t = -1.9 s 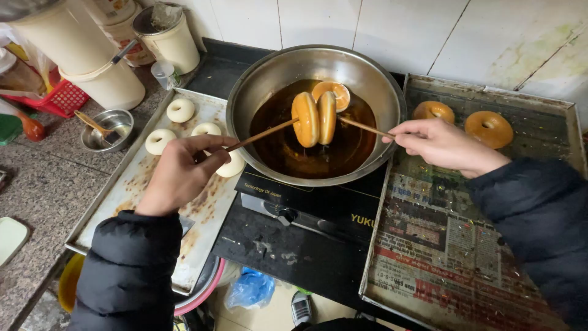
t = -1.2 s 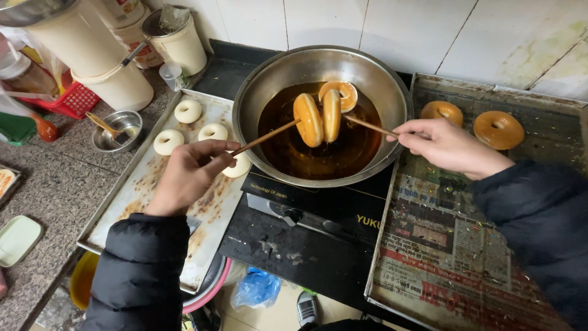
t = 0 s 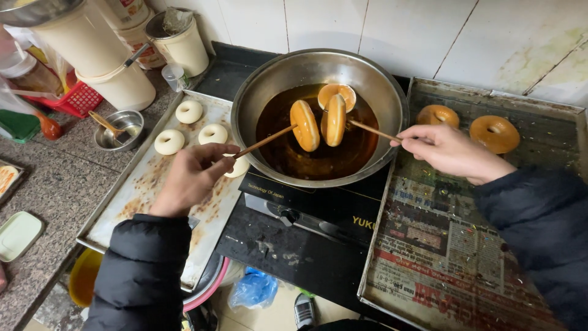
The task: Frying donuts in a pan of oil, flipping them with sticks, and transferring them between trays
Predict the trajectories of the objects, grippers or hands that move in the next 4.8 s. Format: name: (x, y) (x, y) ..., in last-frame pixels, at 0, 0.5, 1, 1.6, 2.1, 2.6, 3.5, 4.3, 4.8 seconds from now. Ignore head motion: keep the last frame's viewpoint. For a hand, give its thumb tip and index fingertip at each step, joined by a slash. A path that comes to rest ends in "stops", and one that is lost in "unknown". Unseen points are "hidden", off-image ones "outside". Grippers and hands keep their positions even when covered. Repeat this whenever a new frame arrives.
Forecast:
wooden chopstick: (266, 142) (269, 141) (285, 148) (273, 133) (274, 131) (272, 126) (275, 129) (281, 138) (287, 130)
wooden chopstick: (373, 131) (379, 127) (372, 140) (382, 114) (385, 110) (391, 100) (398, 106) (390, 120) (396, 108)
golden fried donut: (304, 126) (306, 123) (319, 135) (311, 113) (313, 108) (311, 106) (313, 107) (317, 118) (325, 108)
golden fried donut: (335, 120) (345, 114) (340, 132) (344, 107) (347, 99) (353, 87) (360, 94) (355, 112) (361, 99)
left hand: (231, 162)/(240, 152) (237, 162)/(247, 154) (253, 166)/(258, 166) (239, 158)/(246, 155) (241, 160)/(248, 154) (238, 156)/(245, 153) (243, 157)/(248, 150) (256, 161)/(259, 156) (260, 157)/(265, 152)
right hand: (402, 143)/(391, 149) (412, 146)/(400, 147) (396, 148)/(389, 156) (416, 135)/(403, 136) (420, 130)/(405, 130) (426, 120)/(409, 123) (423, 138)/(412, 135) (418, 139)/(407, 137) (425, 126)/(413, 129)

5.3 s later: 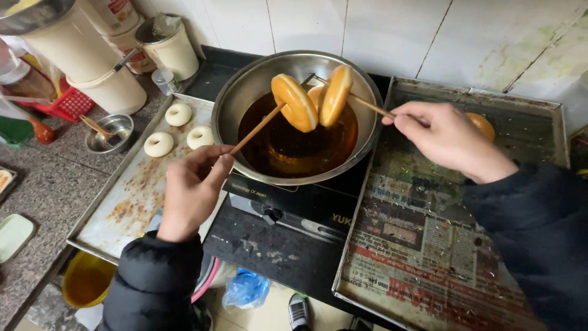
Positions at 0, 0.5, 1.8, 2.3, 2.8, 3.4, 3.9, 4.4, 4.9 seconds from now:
wooden chopstick: (260, 126) (258, 128) (390, 180) (402, 152) (405, 145) (333, 115) (247, 81) (308, 98) (302, 114)
wooden chopstick: (367, 105) (364, 104) (565, 197) (552, 168) (550, 148) (556, 141) (411, 82) (360, 104) (351, 117)
golden fried donut: (294, 103) (289, 104) (400, 174) (404, 156) (401, 161) stops
golden fried donut: (335, 96) (335, 94) (546, 176) (531, 155) (532, 144) (525, 139) stops
golden fried donut: (316, 98) (316, 98) (316, 98) (316, 98) (316, 98) (316, 98) (316, 98) (326, 105) (317, 120)
left hand: (229, 156)/(235, 148) (228, 162)/(231, 152) (366, 207)/(384, 180) (384, 162)/(387, 166) (369, 167)/(376, 168) (304, 148)/(309, 131) (252, 105)/(251, 109) (284, 100)/(286, 104) (284, 112)/(281, 116)
right hand: (392, 134)/(383, 133) (391, 120)/(380, 119) (587, 223)/(567, 214) (570, 183)/(561, 183) (572, 162)/(568, 167) outside (452, 90)/(446, 100) (390, 108)/(393, 113) (382, 122)/(386, 127)

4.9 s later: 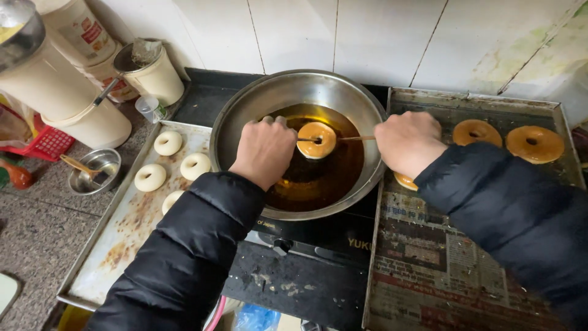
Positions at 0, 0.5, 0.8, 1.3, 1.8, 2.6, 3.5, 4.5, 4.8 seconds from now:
wooden chopstick: (305, 140) (300, 155) (286, 161) (274, 164) (279, 157) (279, 155) (270, 157) stops
wooden chopstick: (356, 138) (349, 153) (347, 151) (359, 136) (361, 135) (358, 135) (349, 139) stops
golden fried donut: (316, 140) (312, 154) (308, 160) (313, 146) (315, 135) (312, 134) (305, 137) stops
left hand: (286, 140)/(283, 144) (277, 155)/(279, 161) (262, 164)/(271, 165) (244, 186)/(254, 174) (249, 181)/(258, 167) (251, 179)/(254, 170) (242, 180)/(247, 169) stops
right hand: (390, 142)/(394, 146) (379, 151)/(380, 163) (385, 153)/(388, 161) (400, 137)/(386, 139) (391, 142)/(382, 137) (390, 143)/(378, 134) (378, 146)/(368, 138) stops

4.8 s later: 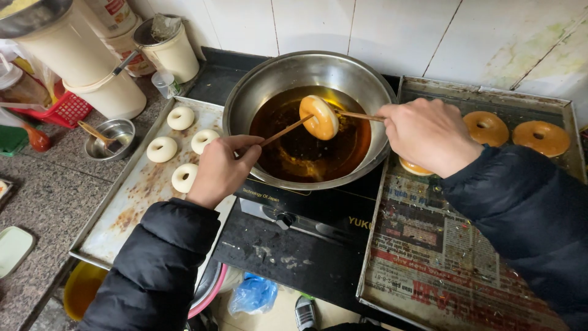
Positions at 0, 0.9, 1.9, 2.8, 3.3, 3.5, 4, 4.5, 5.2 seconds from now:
wooden chopstick: (286, 131) (285, 131) (284, 130) (288, 149) (297, 153) (291, 127) (289, 127) (292, 130) (297, 153)
wooden chopstick: (360, 116) (360, 116) (361, 114) (362, 134) (370, 134) (383, 98) (382, 96) (382, 100) (375, 131)
golden fried donut: (319, 118) (318, 118) (317, 114) (320, 135) (331, 138) (332, 101) (329, 98) (332, 102) (327, 130)
left hand: (257, 149)/(262, 140) (256, 150)/(262, 141) (255, 149)/(261, 141) (262, 167)/(268, 163) (270, 173)/(278, 167) (260, 155)/(267, 145) (260, 158)/(265, 145) (264, 163)/(267, 153) (273, 179)/(276, 170)
right hand: (391, 121)/(380, 116) (389, 122)/(379, 117) (390, 123)/(380, 120) (391, 134)/(374, 136) (394, 137)/(383, 136) (417, 104)/(402, 99) (419, 106)/(401, 98) (420, 115)/(400, 103) (414, 134)/(396, 129)

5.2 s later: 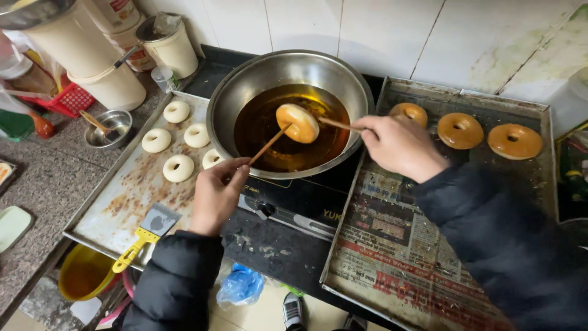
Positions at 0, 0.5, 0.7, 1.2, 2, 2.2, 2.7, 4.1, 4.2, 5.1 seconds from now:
wooden chopstick: (269, 144) (375, 195) (398, 209) (432, 172) (445, 156) (465, 156) (399, 222) (375, 269) (376, 273) hidden
wooden chopstick: (337, 124) (498, 146) (527, 183) (512, 200) (514, 183) (511, 184) (408, 220) (380, 272) (383, 277) hidden
golden fried donut: (298, 123) (418, 178) (431, 196) (445, 173) (447, 165) (447, 165) (447, 165) (447, 165) (447, 165) hidden
left hand: (245, 168)/(249, 160) (345, 218)/(351, 212) (368, 228)/(372, 220) (406, 182)/(414, 179) (413, 175)/(419, 170) (416, 190)/(432, 170) (364, 251)/(378, 237) (365, 313)/(368, 308) (354, 323)/(357, 306) (135, 291)/(124, 270)
right hand: (371, 128)/(358, 123) (538, 171)/(527, 155) (573, 217)/(556, 202) (559, 231)/(538, 217) (539, 228)/(522, 216) (500, 226)/(483, 221) (379, 240)/(370, 232) outside outside (203, 250)/(194, 249)

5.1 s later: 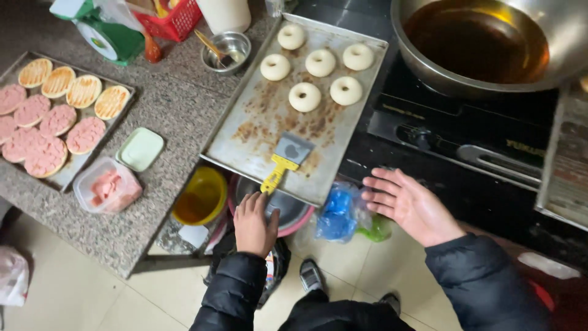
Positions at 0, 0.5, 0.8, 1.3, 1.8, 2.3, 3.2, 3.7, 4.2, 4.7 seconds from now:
yellow-handled metal scraper: (284, 163) (282, 162) (283, 161) (265, 131) (265, 126) (270, 126) (280, 120) (278, 116) (270, 110) (282, 114)
raw dough ring: (304, 97) (304, 97) (304, 97) (304, 97) (305, 98) (307, 99) (303, 96) (312, 88) (292, 29) outside
left hand: (279, 214)/(266, 194) (285, 189)/(272, 169) (281, 188)/(271, 162) (264, 158)/(260, 141) (264, 151)/(261, 135) (269, 150)/(266, 136) (281, 143)/(279, 130) (276, 137)/(279, 127) (270, 137)/(266, 121) (275, 144)/(276, 123)
right hand: (397, 170)/(372, 171) (364, 142)/(349, 145) (339, 118)/(329, 124) (304, 103)/(309, 96) (302, 117)/(308, 101) (303, 120)/(309, 104) (302, 110)/(308, 100) (309, 96)/(319, 88) (297, 34)/(300, 31) outside

